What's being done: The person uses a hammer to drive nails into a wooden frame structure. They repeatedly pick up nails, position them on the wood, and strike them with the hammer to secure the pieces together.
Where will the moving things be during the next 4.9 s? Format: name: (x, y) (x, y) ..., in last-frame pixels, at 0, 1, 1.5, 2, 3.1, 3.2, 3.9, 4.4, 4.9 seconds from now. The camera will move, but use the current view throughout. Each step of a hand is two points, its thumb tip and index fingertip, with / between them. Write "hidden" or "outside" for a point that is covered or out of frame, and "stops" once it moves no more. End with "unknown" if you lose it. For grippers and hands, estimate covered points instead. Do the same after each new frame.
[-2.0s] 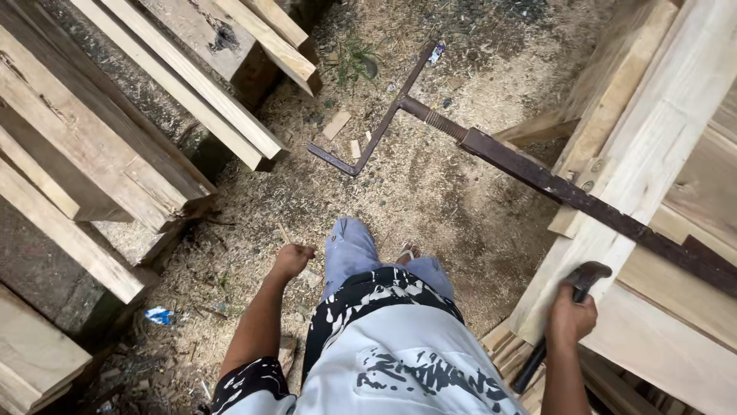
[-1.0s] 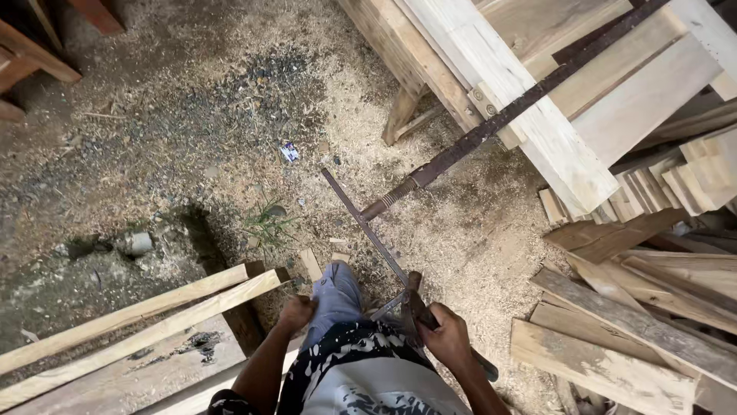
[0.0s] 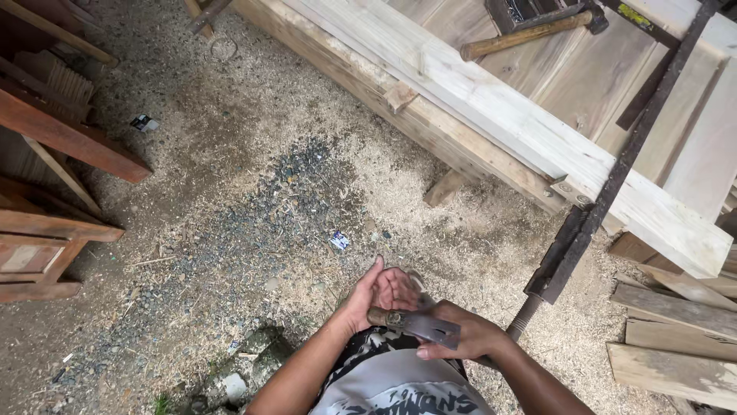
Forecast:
claw hammer with black handle: (435, 334) (437, 94) (430, 104) (401, 98) (387, 71) (382, 92) (338, 287) (360, 348) outside
dark metal nail punch: hidden hidden hidden outside outside outside (405, 130) (432, 286) (459, 323)
left hand: (376, 260)/(405, 283) (292, 57)/(296, 63) outside outside outside outside (401, 142)/(396, 140) (423, 292)/(428, 293) (452, 332)/(448, 325)
right hand: (424, 359)/(421, 343) (429, 68)/(429, 92) (425, 88)/(432, 107) (405, 84)/(415, 103) (397, 59)/(399, 71) (393, 75)/(389, 87) (341, 277)/(336, 293) (358, 339)/(346, 347) outside

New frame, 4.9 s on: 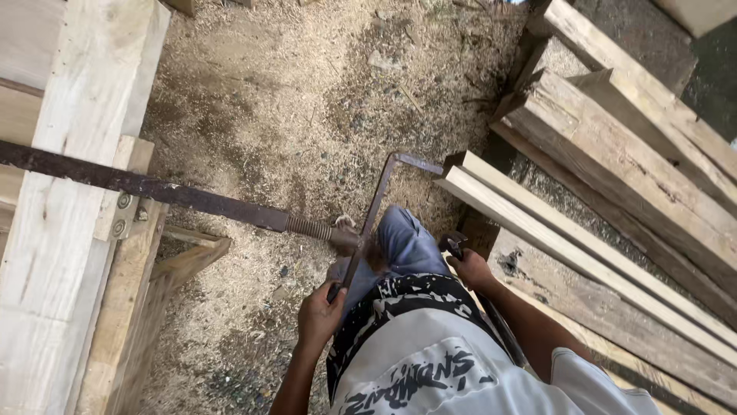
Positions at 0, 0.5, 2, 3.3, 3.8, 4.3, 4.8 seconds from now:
claw hammer with black handle: (470, 272) (494, 148) outside outside outside outside outside
dark metal nail punch: (334, 292) (399, 169) (170, 47) outside outside outside outside
left hand: (346, 286)/(341, 282) (410, 169)/(377, 164) (182, 48)/(172, 45) (41, 4)/(36, 3) (43, 3)/outside (52, 6)/outside outside
right hand: (446, 255)/(457, 261) (467, 139)/(473, 143) outside outside outside outside outside

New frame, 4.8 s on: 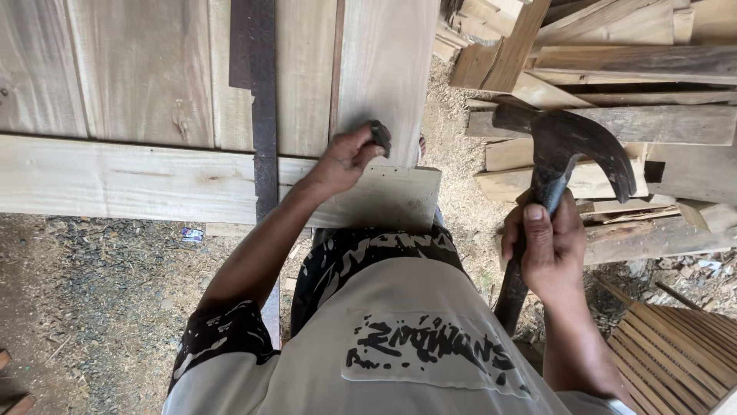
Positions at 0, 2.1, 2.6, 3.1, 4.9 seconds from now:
claw hammer with black handle: (541, 202) outside outside outside outside
left hand: (383, 149)/(390, 143) outside unknown
right hand: (534, 207)/(524, 207) outside outside outside outside

